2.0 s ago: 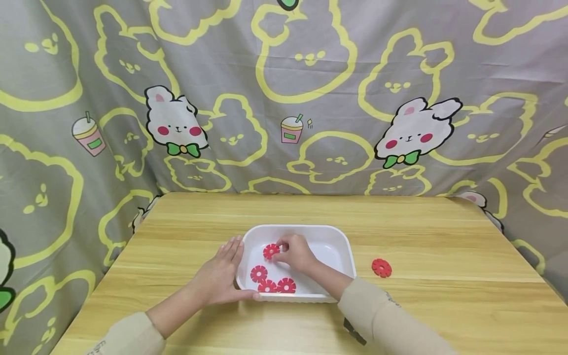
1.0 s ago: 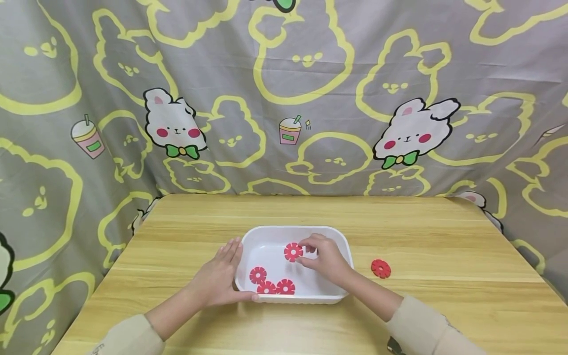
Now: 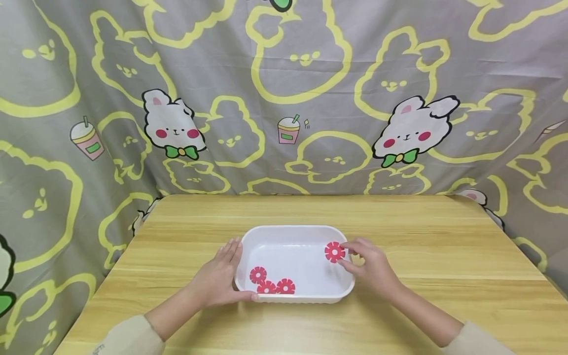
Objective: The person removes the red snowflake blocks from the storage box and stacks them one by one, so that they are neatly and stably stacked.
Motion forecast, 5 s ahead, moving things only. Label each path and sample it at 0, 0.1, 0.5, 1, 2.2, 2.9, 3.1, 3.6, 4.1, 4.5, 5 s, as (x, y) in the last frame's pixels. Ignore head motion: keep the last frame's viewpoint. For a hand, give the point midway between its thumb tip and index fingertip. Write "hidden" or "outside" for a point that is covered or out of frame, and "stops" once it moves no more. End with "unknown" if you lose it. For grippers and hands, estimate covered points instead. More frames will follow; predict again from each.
red snowflake block: (335, 252) (341, 251) (356, 253) (377, 258) (381, 265) stops
right hand: (341, 258) (348, 257) (365, 259) (386, 265) (389, 273) (390, 265) (384, 254) (350, 247) (309, 259) (292, 272) (289, 288)

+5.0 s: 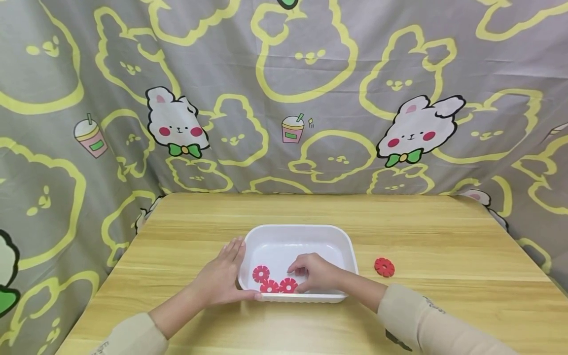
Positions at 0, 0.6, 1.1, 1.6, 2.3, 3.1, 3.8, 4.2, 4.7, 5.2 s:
red snowflake block: (288, 287) (288, 285) (290, 278) (290, 263) (312, 260) (344, 258) (376, 259) (382, 262) stops
right hand: (292, 287) (291, 288) (294, 280) (294, 266) (318, 263) (351, 264) (385, 266) (390, 270) stops

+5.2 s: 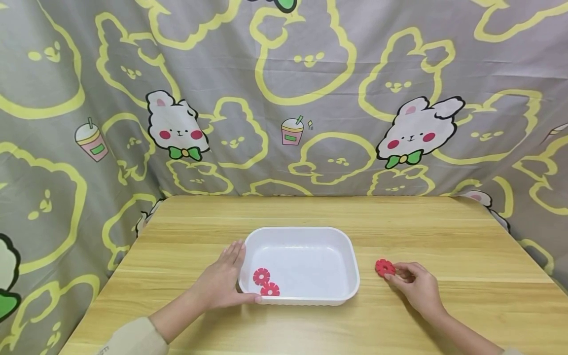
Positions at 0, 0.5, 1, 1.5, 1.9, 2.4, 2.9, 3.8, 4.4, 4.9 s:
red snowflake block: (270, 291) (270, 291) (270, 291) (270, 291) (270, 291) (270, 291) (270, 291) (271, 289) (285, 283) (294, 267)
right hand: (392, 275) (394, 270) (375, 250) (340, 252) (311, 258) (283, 269) (271, 290) (274, 293) (287, 287) (298, 270)

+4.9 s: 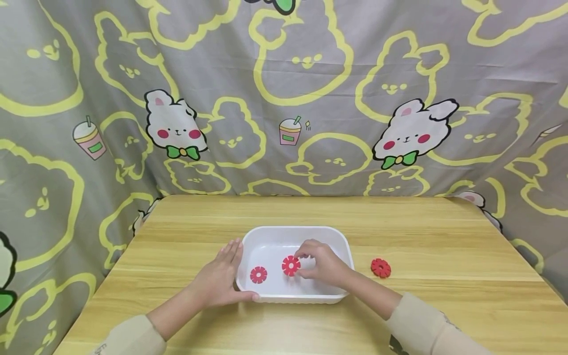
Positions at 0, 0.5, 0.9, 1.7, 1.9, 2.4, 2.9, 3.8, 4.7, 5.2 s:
red snowflake block: (291, 265) (304, 257) (320, 252) (362, 255) (370, 256) (381, 263) stops
right hand: (295, 268) (309, 261) (327, 258) (370, 261) (379, 264) (389, 271) (389, 272) (392, 258) (335, 243) (303, 247)

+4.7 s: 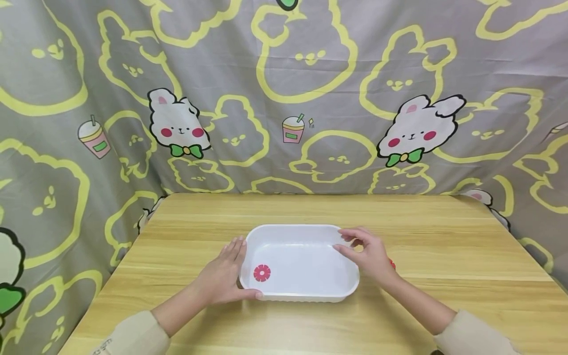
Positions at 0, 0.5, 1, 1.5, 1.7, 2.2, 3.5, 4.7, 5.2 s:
red snowflake block: (262, 273) (262, 273) (262, 273) (262, 273) (262, 273) (262, 272) (281, 267) (311, 256) (328, 254)
right hand: (338, 242) (306, 246) (280, 252) (262, 258) (261, 267) (265, 274) (284, 268) (315, 259) (333, 259)

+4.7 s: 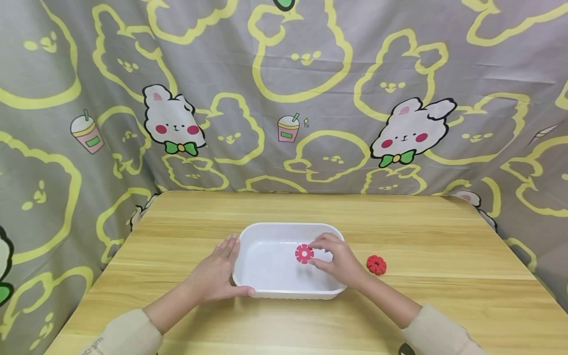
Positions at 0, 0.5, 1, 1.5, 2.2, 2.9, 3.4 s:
red snowflake block: (304, 253) (321, 252) (336, 252) (358, 252) (376, 260) stops
right hand: (308, 257) (326, 257) (343, 258) (366, 258) (385, 266) stops

